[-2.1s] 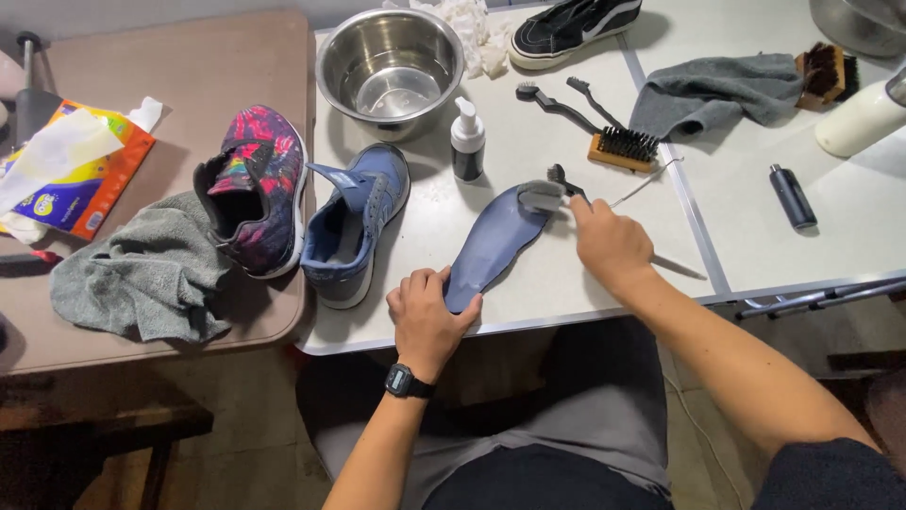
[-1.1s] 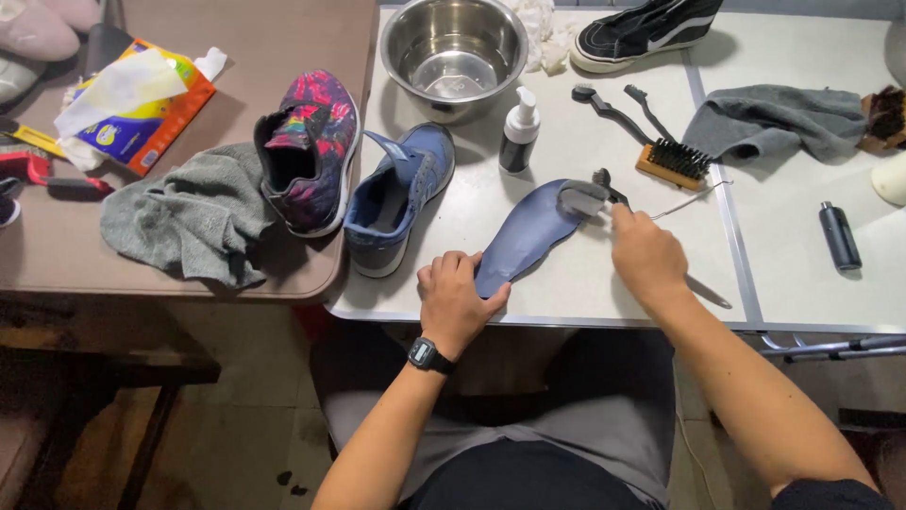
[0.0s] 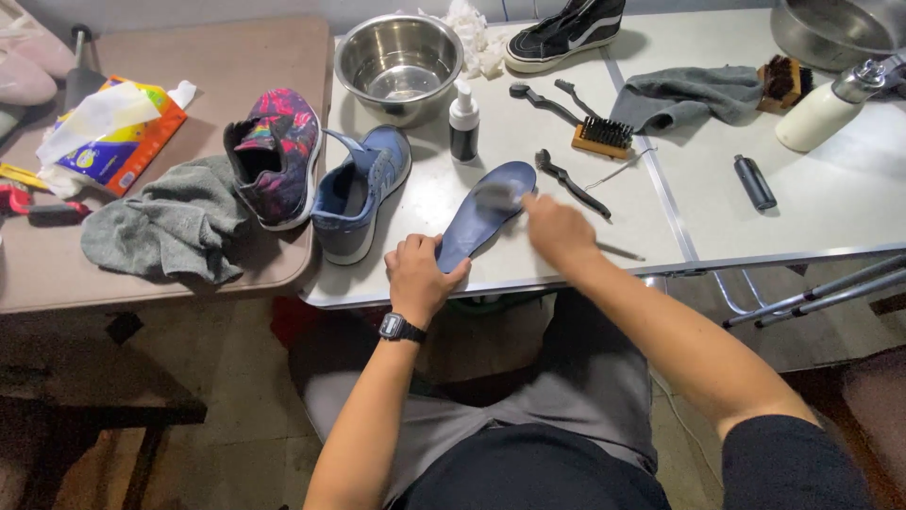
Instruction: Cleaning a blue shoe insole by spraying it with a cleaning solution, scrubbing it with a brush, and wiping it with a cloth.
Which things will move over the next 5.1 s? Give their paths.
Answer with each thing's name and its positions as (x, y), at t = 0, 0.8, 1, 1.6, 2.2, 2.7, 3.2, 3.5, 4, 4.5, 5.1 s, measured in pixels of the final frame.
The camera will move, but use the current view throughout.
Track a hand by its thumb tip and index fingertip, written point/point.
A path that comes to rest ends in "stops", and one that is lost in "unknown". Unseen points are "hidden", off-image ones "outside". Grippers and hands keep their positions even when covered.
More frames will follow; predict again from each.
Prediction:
blue shoe insole: (481, 217) (486, 213) (486, 213) (485, 217) (483, 227) (483, 227) (483, 227) (483, 227) (483, 227) (495, 221) (501, 209)
white long-handled scrub brush: (552, 217) (527, 226) (526, 229) (537, 217) (547, 210) (549, 236) (548, 225) (549, 210) (559, 221) (555, 223) (530, 252)
left hand: (470, 259)/(437, 240) (470, 261)/(439, 243) (471, 261)/(438, 246) (471, 260)/(438, 244) (518, 335)/(521, 317) unknown
right hand: (538, 211)/(530, 212) (520, 229)/(501, 220) (520, 216)/(508, 209) (530, 211)/(518, 201) (538, 206)/(523, 192) (527, 231)/(526, 221) (524, 223)/(522, 209) (535, 199)/(526, 198) (552, 219)/(535, 206) (536, 197)/(545, 225) (490, 248)/(505, 264)

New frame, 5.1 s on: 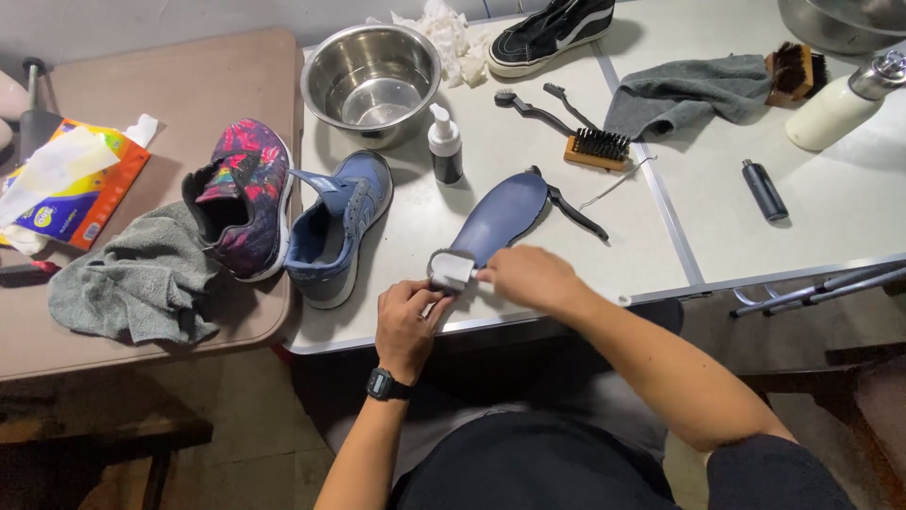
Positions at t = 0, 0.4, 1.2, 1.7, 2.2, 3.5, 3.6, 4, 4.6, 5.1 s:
blue shoe insole: (490, 228) (487, 233) (475, 253) (478, 244) (475, 251) (484, 251) (480, 255) (478, 252) (477, 253) (483, 242)
white long-handled scrub brush: (521, 282) (550, 272) (560, 248) (511, 267) (537, 251) (561, 290) (591, 257) (584, 271) (570, 258) (525, 280)
left hand: (451, 298)/(440, 298) (451, 298)/(439, 300) (458, 299)/(429, 270) stops
right hand: (477, 281)/(494, 294) (506, 252)/(529, 269) (521, 225)/(538, 242) (485, 267)/(498, 269) (503, 239)/(522, 250) (517, 278)/(534, 290) (556, 230)/(571, 250) (545, 248)/(561, 261) (534, 235)/(549, 249) (488, 269)/(507, 280)

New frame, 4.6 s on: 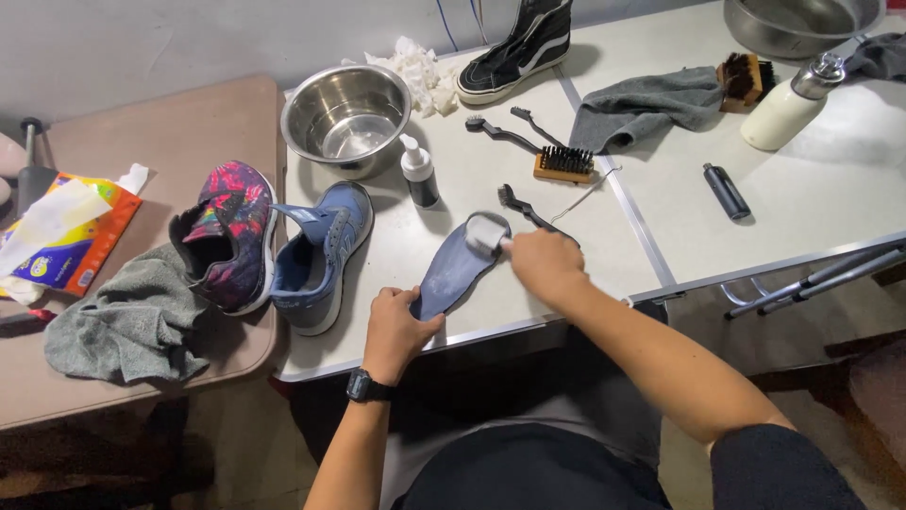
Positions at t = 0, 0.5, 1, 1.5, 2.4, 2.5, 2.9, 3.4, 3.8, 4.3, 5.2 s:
white long-handled scrub brush: (545, 264) (504, 288) (513, 250) (515, 241) (498, 301) (516, 269) (531, 260) (532, 200) (503, 232) (519, 201) (525, 230)
left hand: (442, 318)/(414, 293) (444, 314)/(415, 291) (445, 312)/(416, 287) (444, 312)/(416, 290) (442, 311)/(414, 293) (444, 311)/(415, 288) (442, 321)/(408, 288) (448, 346)/(445, 327) (447, 338)/(445, 324) stops
right hand: (508, 244)/(525, 256) (467, 281)/(487, 290) (483, 241)/(496, 251) (481, 233)/(499, 242) (465, 292)/(481, 297) (481, 260)/(500, 265) (547, 270)/(510, 232) (505, 195)/(541, 197) (488, 228)/(504, 225) (506, 193)/(518, 196) (503, 231)/(512, 233)

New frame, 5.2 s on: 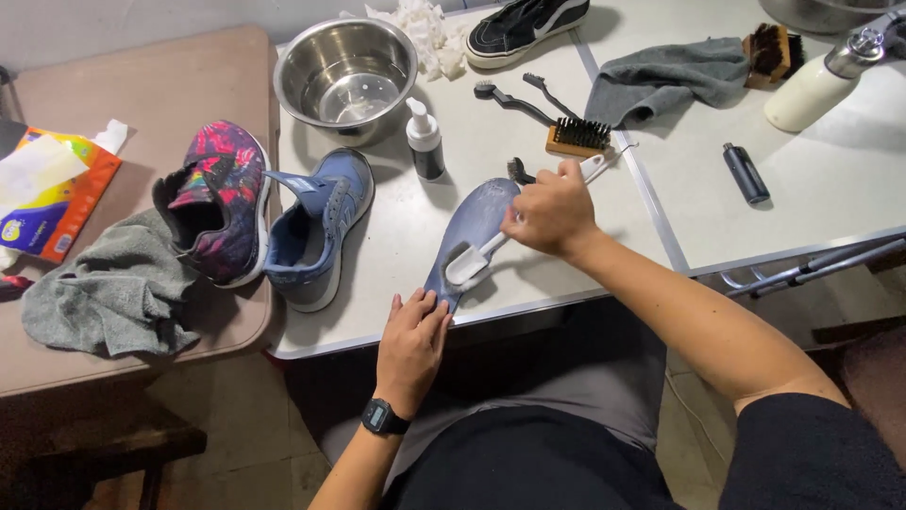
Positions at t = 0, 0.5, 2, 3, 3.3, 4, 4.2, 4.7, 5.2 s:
white long-handled scrub brush: (535, 211) (579, 180) (508, 219) (503, 249) (512, 257) (537, 221) (516, 227) (552, 172) (507, 241)
left hand: (452, 316)/(447, 302) (453, 318)/(449, 303) (452, 315)/(445, 307) (445, 315)/(440, 312) stops
right hand: (512, 211)/(522, 213) (575, 167)/(585, 174) (492, 213)/(507, 221) (489, 239)/(506, 246) (501, 240)/(517, 257) (522, 201)/(541, 220) (497, 205)/(524, 237) (541, 159)/(556, 172) (493, 233)/(509, 237)

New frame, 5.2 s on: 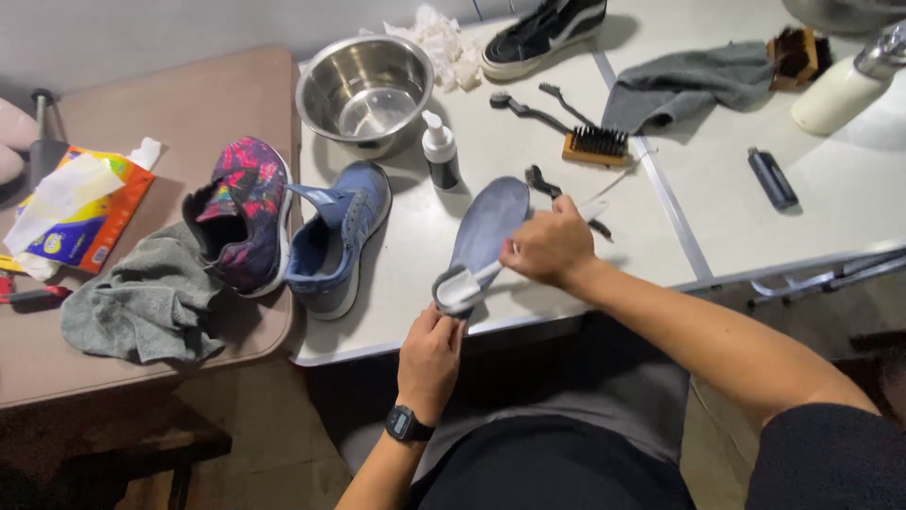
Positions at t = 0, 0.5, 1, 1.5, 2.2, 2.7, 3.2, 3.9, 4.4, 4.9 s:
white long-handled scrub brush: (522, 252) (566, 191) (541, 245) (552, 216) (542, 262) (588, 214) (533, 253) (518, 235) (569, 234) (580, 262)
right hand: (509, 244)/(524, 248) (558, 177)/(577, 193) (529, 235)/(548, 244) (538, 203)/(565, 220) (526, 252)/(546, 263) (578, 201)/(594, 209) (520, 245)/(538, 253) (510, 217)/(535, 240) (568, 213)/(593, 245) (574, 245)/(597, 272)

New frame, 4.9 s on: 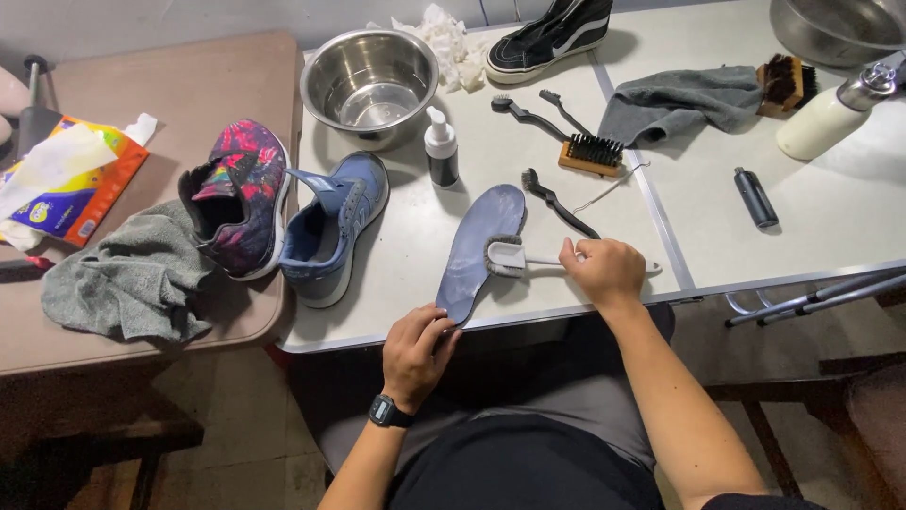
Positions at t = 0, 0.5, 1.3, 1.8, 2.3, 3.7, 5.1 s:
blue shoe insole: (476, 252) (464, 266) (453, 261) (451, 265) (451, 265) (454, 272) (464, 252)
white long-handled scrub brush: (571, 262) (570, 265) (526, 253) (580, 231) (553, 240) (573, 219) (499, 267)
left hand: (458, 329)/(452, 319) (435, 295)/(454, 240) (436, 288)/(445, 241) (463, 291)/(437, 251) (471, 289)/(438, 255) (435, 324)/(391, 281) (460, 314)/(412, 282)
right hand: (566, 245)/(587, 273) (563, 246)/(582, 274) (512, 239)/(534, 254) (572, 216)/(590, 233) (544, 224)/(565, 242) (563, 206)/(583, 223) (492, 253)/(514, 267)

